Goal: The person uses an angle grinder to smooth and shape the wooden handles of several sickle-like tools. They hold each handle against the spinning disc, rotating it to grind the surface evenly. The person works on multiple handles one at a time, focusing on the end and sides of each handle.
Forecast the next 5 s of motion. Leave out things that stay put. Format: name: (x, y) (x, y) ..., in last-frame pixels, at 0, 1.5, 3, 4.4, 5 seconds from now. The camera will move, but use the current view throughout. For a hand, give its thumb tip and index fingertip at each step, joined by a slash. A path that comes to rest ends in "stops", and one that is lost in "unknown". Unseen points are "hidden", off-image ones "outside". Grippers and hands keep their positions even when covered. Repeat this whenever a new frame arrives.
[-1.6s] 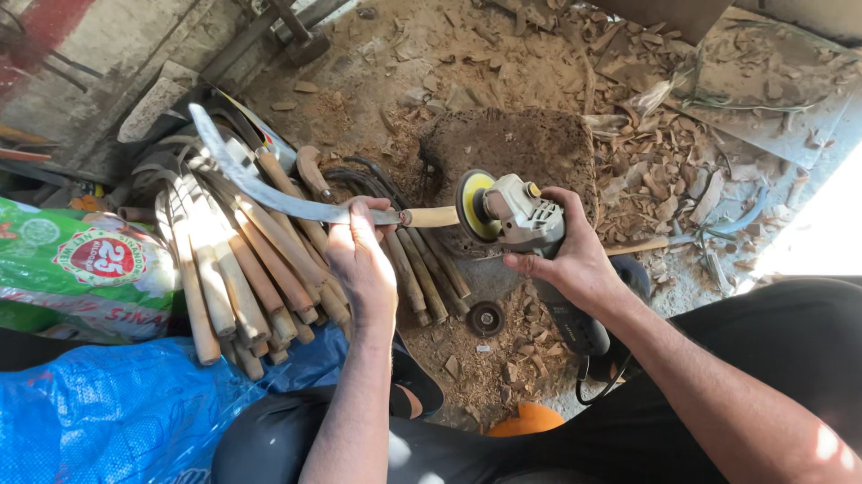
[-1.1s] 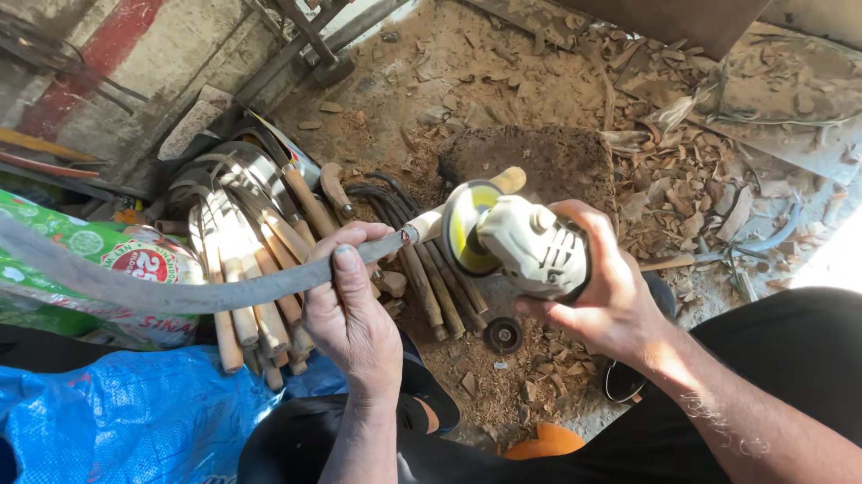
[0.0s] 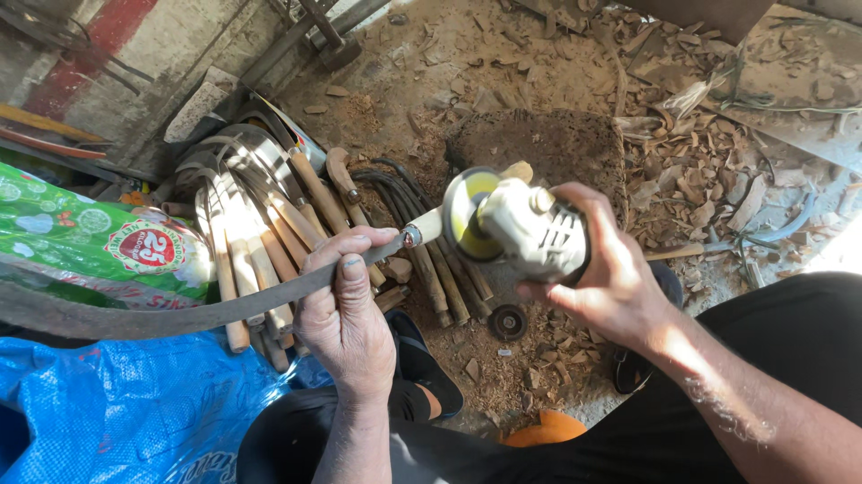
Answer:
sickle with wooden handle: (317, 280) (309, 275) (330, 280) (340, 280) (354, 262)
angle grinder with yellow disc: (529, 231) (512, 254) (530, 239) (520, 253) (521, 249)
left hand: (357, 260)/(366, 243) (354, 264)/(345, 257) (369, 257)/(374, 252) (413, 263)/(403, 253) (409, 261)/(407, 231)
right hand: (526, 296)/(547, 193) (507, 316)/(535, 215) (520, 298)/(554, 196) (519, 308)/(550, 211) (522, 305)/(554, 208)

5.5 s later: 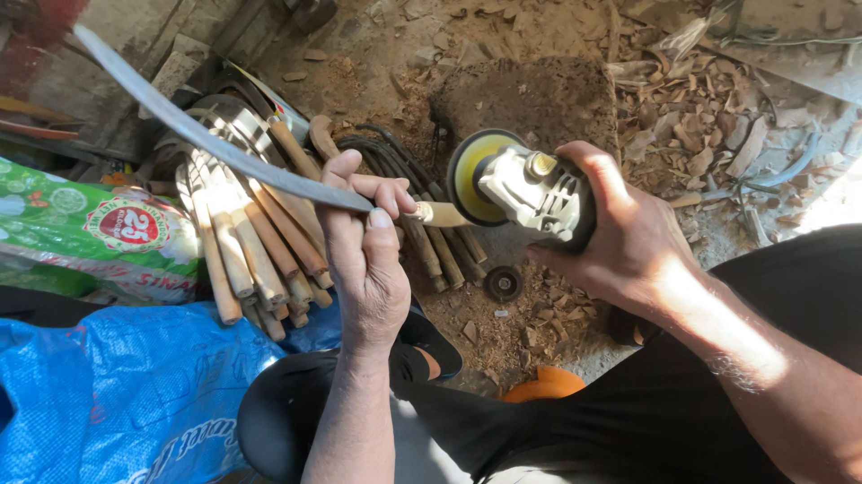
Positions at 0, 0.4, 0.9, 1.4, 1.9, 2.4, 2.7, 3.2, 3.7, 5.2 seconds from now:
sickle with wooden handle: (337, 198) (310, 196) (325, 199) (329, 202) (342, 222) (335, 237) (325, 211) (386, 227) (423, 222) (420, 206)
angle grinder with yellow disc: (532, 192) (512, 225) (499, 238) (504, 233) (510, 225) (526, 216) (528, 208) (511, 225) (514, 225) (536, 215)
left hand: (381, 210)/(364, 164) (325, 218)/(350, 170) (344, 227)/(366, 176) (345, 233)/(366, 205) (356, 235)/(389, 222) (321, 271)/(379, 236) (339, 236)/(369, 207) (421, 248)/(421, 223) (437, 247)/(471, 195) (425, 234)/(455, 181)
right hand: (534, 258)/(563, 151) (517, 290)/(532, 183) (509, 296)/(520, 190) (512, 295)/(527, 187) (517, 290)/(534, 184) (524, 279)/(543, 171) (526, 277)/(544, 169) (523, 287)/(536, 182) (527, 290)/(541, 185) (540, 281)/(559, 175)

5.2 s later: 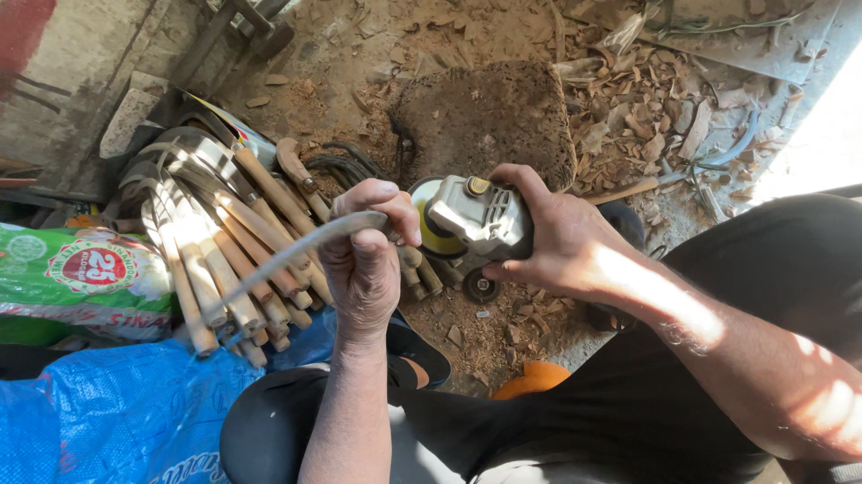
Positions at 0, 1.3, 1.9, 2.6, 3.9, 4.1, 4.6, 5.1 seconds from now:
sickle with wooden handle: (357, 222) (370, 199) (378, 204) (324, 194) (383, 166) (378, 182) (389, 198) (400, 200)
angle grinder with yellow disc: (480, 216) (471, 227) (469, 219) (501, 169) (484, 142) (469, 154) (468, 167) (470, 166)
left hand: (363, 250)/(391, 194) (386, 222)/(409, 205) (369, 242)/(396, 198) (277, 186)/(313, 165) (376, 207)/(396, 195) (364, 223)/(382, 191) (383, 225)/(399, 192) (396, 226)/(406, 187)
right hand: (490, 279)/(496, 176) (489, 284)/(486, 179) (488, 279)/(488, 176) (498, 234)/(529, 137) (496, 193)/(505, 77) (488, 203)/(488, 95) (486, 215)/(484, 111) (493, 205)/(485, 107)

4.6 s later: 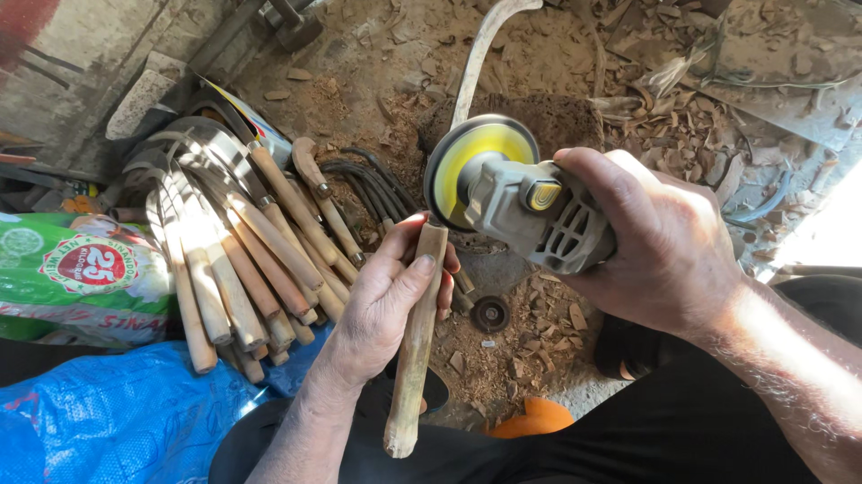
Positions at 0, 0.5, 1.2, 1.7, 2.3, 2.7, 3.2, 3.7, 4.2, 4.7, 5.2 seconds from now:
sickle with wooden handle: (435, 229) (448, 233) (455, 226) (458, 207) (455, 217) (453, 219) (464, 230) (447, 197) (443, 208) (440, 213) (337, 174)
angle grinder with yellow disc: (533, 211) (536, 210) (534, 209) (551, 193) (546, 204) (548, 209) (529, 216) (563, 198) (543, 207) (537, 204) (534, 209)
left hand: (427, 259)/(443, 222) (444, 263)/(453, 218) (465, 270)/(453, 216) (468, 269)/(456, 213) (433, 255)/(450, 224) (429, 252)/(448, 220) (466, 275)/(465, 233) (422, 244)/(438, 207) (429, 250)/(446, 220) (424, 246)/(443, 216) (365, 234)/(363, 190)
right hand: (543, 262)/(565, 156) (551, 252)/(569, 153) (564, 245)/(570, 154) (569, 241)/(591, 140) (567, 240)/(582, 148) (575, 244)/(584, 154) (572, 250)/(562, 161) (567, 241)/(611, 142) (568, 241)/(577, 152) (562, 244)/(571, 150) (529, 284)/(551, 166)

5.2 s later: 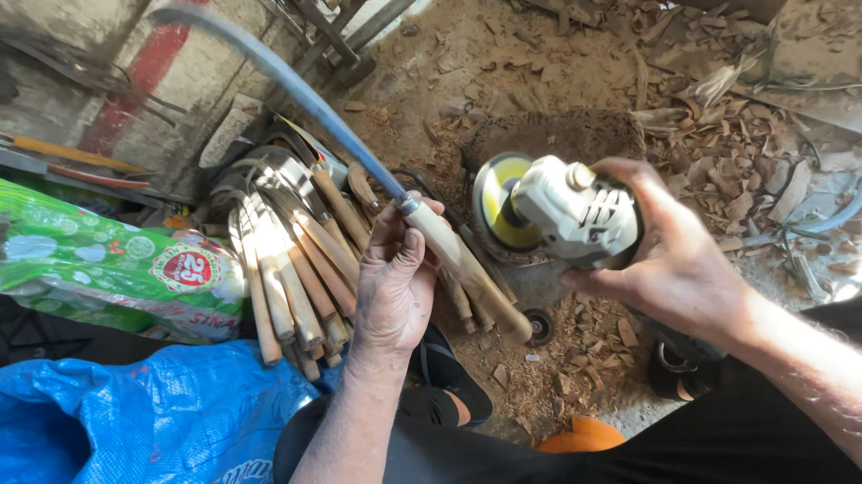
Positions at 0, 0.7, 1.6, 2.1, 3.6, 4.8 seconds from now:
sickle with wooden handle: (392, 186) (348, 223) (339, 221) (329, 227) (362, 238) (382, 250)
angle grinder with yellow disc: (568, 212) (563, 223) (576, 197) (567, 199) (573, 184) (541, 219)
left hand: (415, 236)/(414, 200) (409, 248)/(383, 215) (389, 241)/(363, 211) (379, 238)/(354, 201) (397, 242)/(373, 223) (420, 248)/(393, 237)
right hand: (565, 282)/(583, 173) (558, 288)/(573, 181) (572, 271)/(589, 162) (563, 268)/(580, 160) (564, 255)/(584, 144) (555, 284)/(565, 177)

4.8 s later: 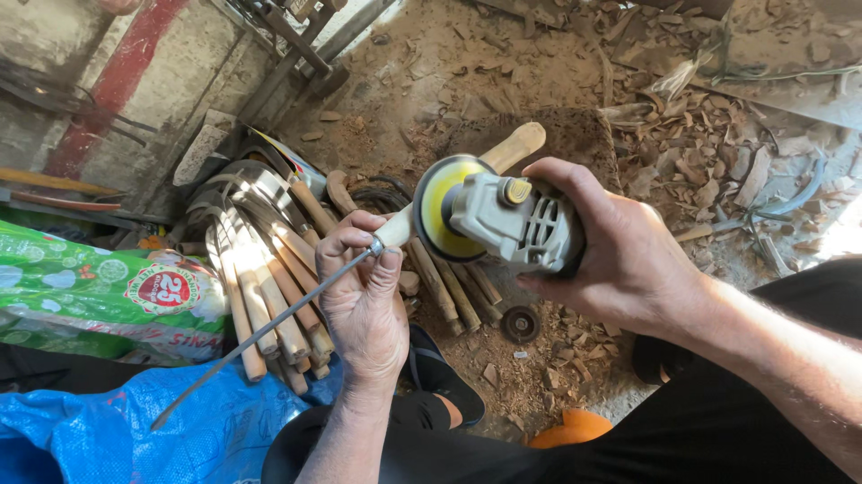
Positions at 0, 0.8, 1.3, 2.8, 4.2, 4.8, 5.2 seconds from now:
sickle with wooden handle: (360, 258) (345, 270) (344, 270) (340, 276) (324, 291) (330, 283) (323, 280)
angle grinder with yellow disc: (512, 219) (546, 178) (539, 188) (545, 187) (549, 188) (520, 227) (540, 194)
left hand: (397, 254)/(369, 245) (371, 253)/(357, 249) (364, 254)/(351, 254) (372, 259)/(348, 256) (367, 284)/(330, 277) (372, 277)/(330, 270) (359, 271)/(323, 265)
right hand: (530, 281)/(532, 177) (545, 243)/(557, 146) (536, 240)/(554, 152) (541, 242)/(563, 143) (546, 256)/(564, 154) (533, 278)/(538, 182) (538, 249)/(561, 153)

